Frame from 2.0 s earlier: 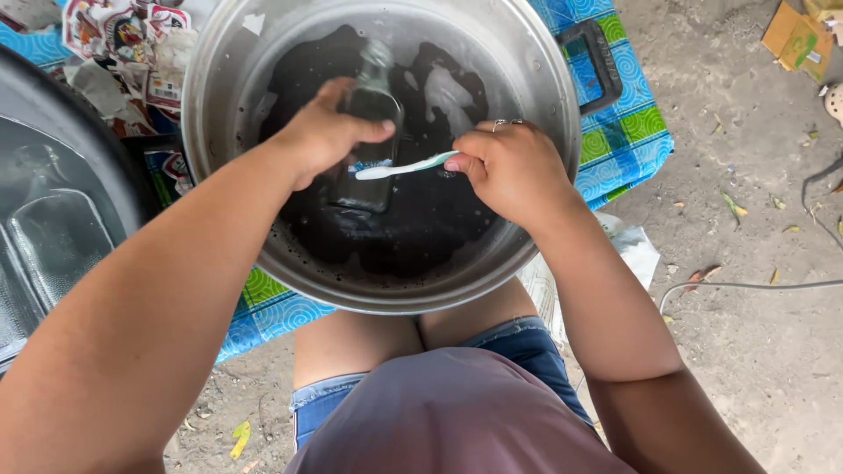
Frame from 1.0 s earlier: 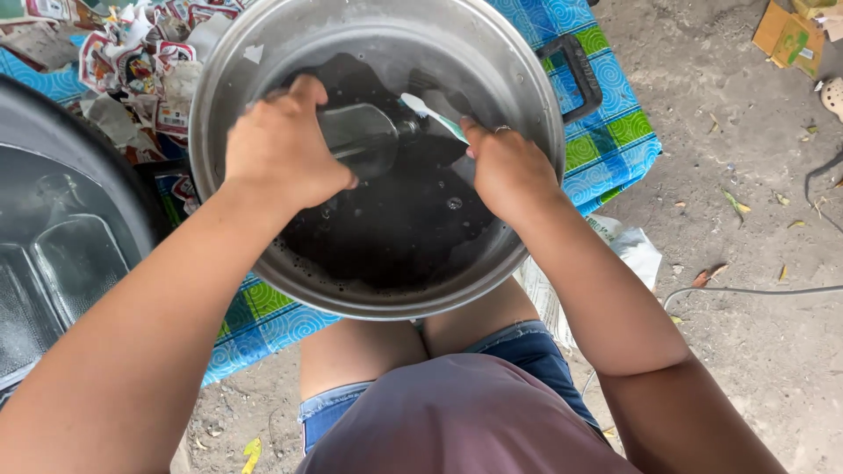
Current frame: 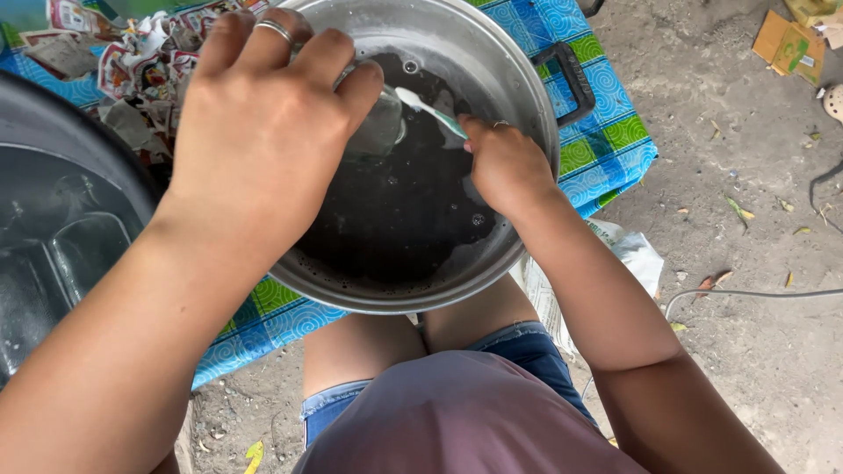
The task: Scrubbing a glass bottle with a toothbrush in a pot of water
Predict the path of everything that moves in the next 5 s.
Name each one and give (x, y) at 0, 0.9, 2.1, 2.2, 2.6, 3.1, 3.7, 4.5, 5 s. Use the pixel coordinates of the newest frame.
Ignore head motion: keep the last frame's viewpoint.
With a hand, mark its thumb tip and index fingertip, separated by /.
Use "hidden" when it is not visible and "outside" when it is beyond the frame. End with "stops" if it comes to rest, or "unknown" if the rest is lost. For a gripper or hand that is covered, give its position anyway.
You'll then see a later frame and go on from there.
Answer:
white and green toothbrush: (433, 112) (428, 135) (421, 153) (427, 152) (452, 126) (460, 150) (462, 115) (431, 133) (437, 157)
clear flat glass bottle: (377, 121) outside (42, 197) hidden hidden hidden hidden (1, 225) (1, 225)
clear flat glass bottle: hidden outside outside outside outside outside (373, 82) (369, 147) (352, 164)
left hand: (335, 90)/(352, 62) outside (67, 184)/(10, 213) (153, 134)/(74, 139) outside outside outside (344, 90)/(351, 94) (334, 93)/(335, 116)
right hand: (477, 149)/(464, 123) (478, 163)/(459, 144) (468, 176)/(453, 161) (474, 176)/(457, 160) (493, 168)/(486, 145) (497, 176)/(490, 160) (501, 155)/(495, 133) (479, 164)/(466, 145) (480, 174)/(469, 177)

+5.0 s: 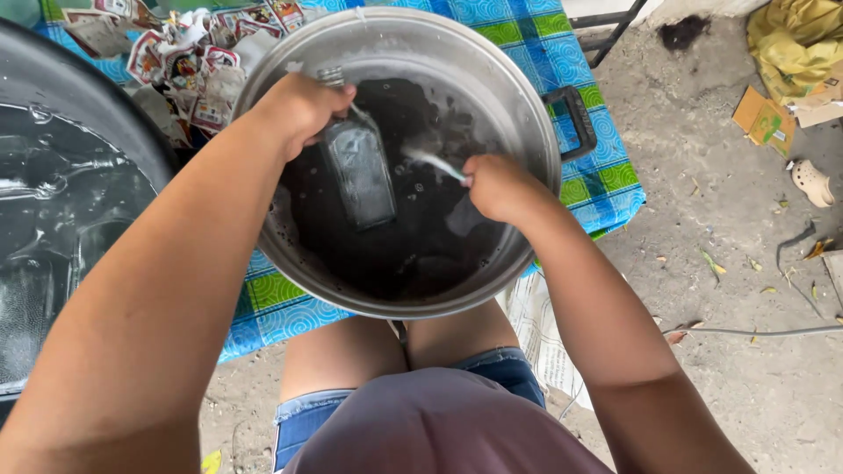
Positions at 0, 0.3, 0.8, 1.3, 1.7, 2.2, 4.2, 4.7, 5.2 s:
white and green toothbrush: (439, 163) (392, 134) (383, 185) (384, 144) (390, 197) (403, 150) (434, 137) (432, 133) (434, 122)
clear flat glass bottle: (357, 161) (358, 157) (364, 155) (362, 157) (361, 149) (361, 159) (366, 192) (364, 186) (363, 176)
left hand: (350, 91)/(347, 113) (340, 85)/(341, 101) (361, 89)/(362, 96) (365, 107)/(363, 101) (361, 98)/(361, 93) (362, 103)/(364, 99) (389, 152)/(379, 110) (385, 146)/(378, 106) (386, 137)/(377, 93)
right hand: (477, 184)/(466, 186) (442, 141)/(439, 137) (433, 172)/(420, 176) (429, 142)/(430, 144) (439, 181)/(428, 187) (445, 148)/(441, 149) unknown

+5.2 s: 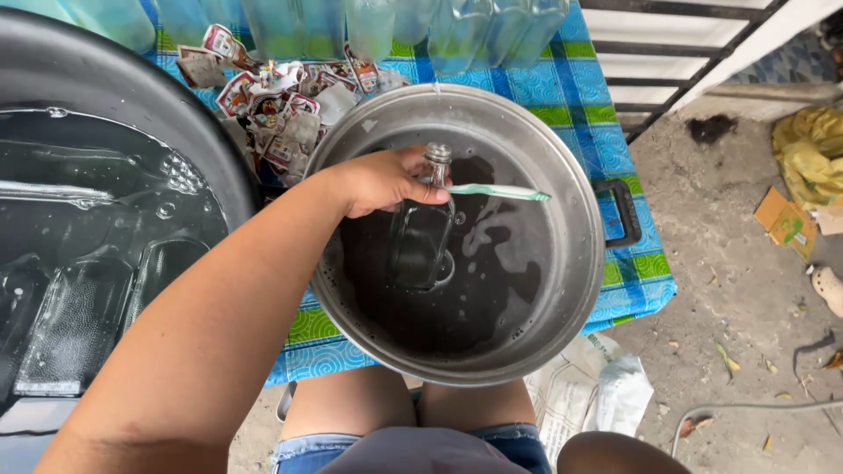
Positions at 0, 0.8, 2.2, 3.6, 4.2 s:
white and green toothbrush: (495, 191) (541, 263) (463, 229) (458, 273) (464, 213)
clear flat glass bottle: (421, 230) (428, 220) (430, 214) (430, 215) (411, 215)
left hand: (452, 201)/(444, 157) (454, 161)/(437, 148) (453, 171)/(439, 160) (436, 180)/(444, 160) (429, 171)/(428, 163)
right hand: (765, 460)/(750, 430) (589, 261)/(575, 262) (498, 241)/(502, 239) (505, 263)/(499, 261) (501, 222)/(504, 215)

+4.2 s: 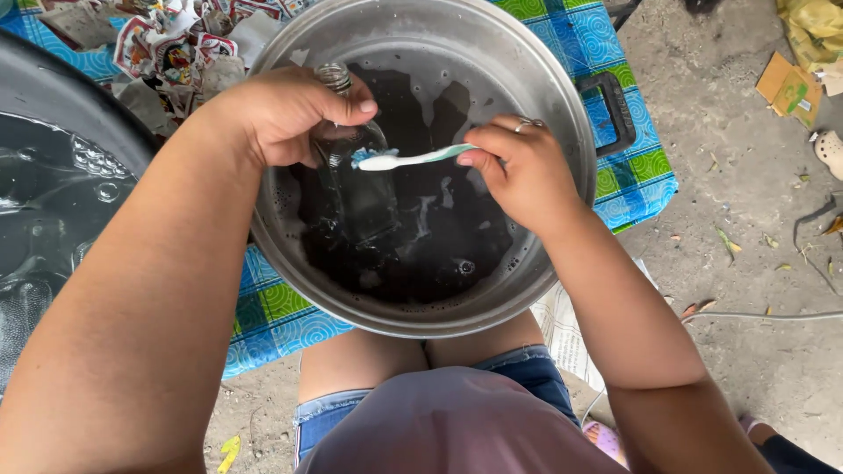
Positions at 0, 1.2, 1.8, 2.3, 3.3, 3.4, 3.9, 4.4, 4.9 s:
white and green toothbrush: (418, 158) (392, 160) (405, 181) (415, 222) (397, 207) (396, 159) (407, 212) (408, 159) (413, 207)
clear flat glass bottle: (358, 169) (364, 165) (365, 161) (361, 162) (367, 152) stops
left hand: (369, 112)/(367, 101) (381, 115)/(377, 106) (371, 98)/(369, 98) (369, 99)/(367, 96) (388, 102)/(381, 98) (389, 103)/(381, 100) (383, 100)/(372, 104) (377, 99)/(371, 96) (377, 95)/(369, 91)
right hand: (461, 162)/(464, 153) (445, 170)/(447, 167) (463, 174)/(457, 176) (470, 202)/(463, 209) (463, 178)/(448, 185) (454, 165)/(447, 163) (469, 190)/(457, 197) (468, 165)/(461, 159) (471, 184)/(462, 190)

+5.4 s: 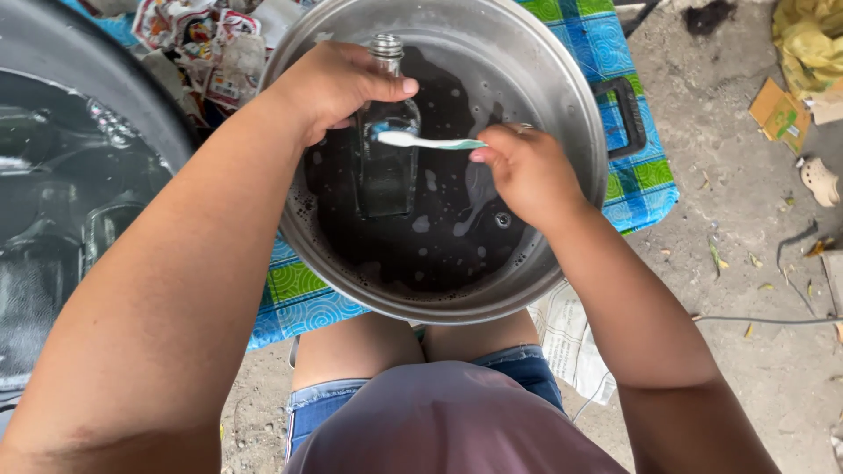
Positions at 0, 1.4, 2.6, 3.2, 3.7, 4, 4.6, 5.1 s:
white and green toothbrush: (432, 142) (498, 78) (493, 110) (469, 130) (452, 168) (462, 105) (421, 165) (421, 168)
clear flat glass bottle: (386, 145) (410, 180) (451, 184) (432, 193) (379, 172) (364, 151) (386, 151) (379, 155)
left hand: (410, 92)/(396, 87) (457, 140)/(444, 132) unknown
right hand: (484, 162)/(479, 154) (470, 151)/(482, 96) (474, 155)/(487, 123) (457, 169)/(474, 107) (492, 177)/(482, 172) (498, 129)/(494, 129) (462, 162)/(464, 165) (466, 165)/(468, 172)

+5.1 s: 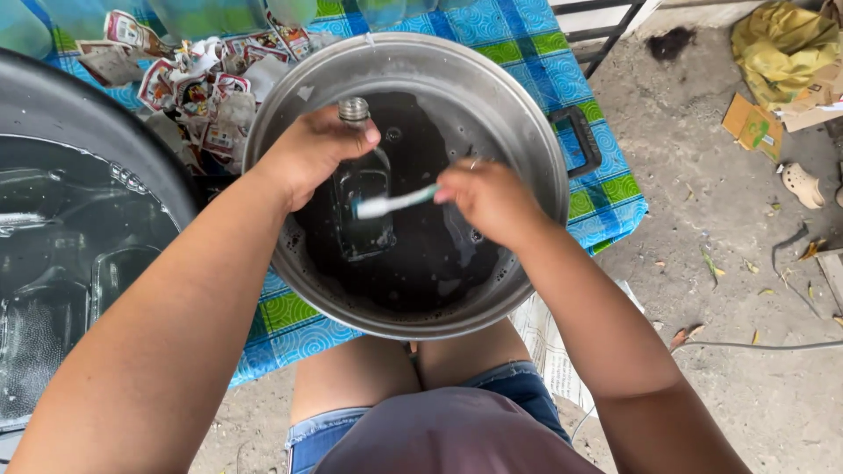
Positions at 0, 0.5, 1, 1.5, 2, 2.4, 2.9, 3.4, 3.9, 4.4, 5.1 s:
white and green toothbrush: (400, 201) (401, 232) (414, 183) (401, 228) (440, 235) (417, 175) (421, 244) (411, 179) (416, 246) (440, 256) (412, 231)
clear flat glass bottle: (362, 192) (366, 195) (371, 190) (374, 185) (369, 193) (365, 194) (377, 190) (375, 196) (380, 198) (375, 200) (382, 190)
left hand: (382, 136)/(369, 125) (373, 124)/(366, 125) (387, 133)/(373, 130) (393, 137)/(380, 133) (385, 141)/(373, 133) (382, 125)/(374, 120) (388, 137)/(381, 121) (380, 135)/(373, 124) (386, 136)/(375, 130) (390, 153)/(375, 131) (384, 140)/(386, 124)
right hand: (441, 196)/(444, 203) (436, 214)/(441, 220) (446, 185)/(444, 181) (436, 205)/(441, 209) (465, 223)/(465, 226) (446, 186)/(451, 179) (455, 231)/(458, 230) (447, 188)/(443, 184) (448, 220)/(447, 221) (467, 240)/(465, 240) (447, 213)/(451, 213)

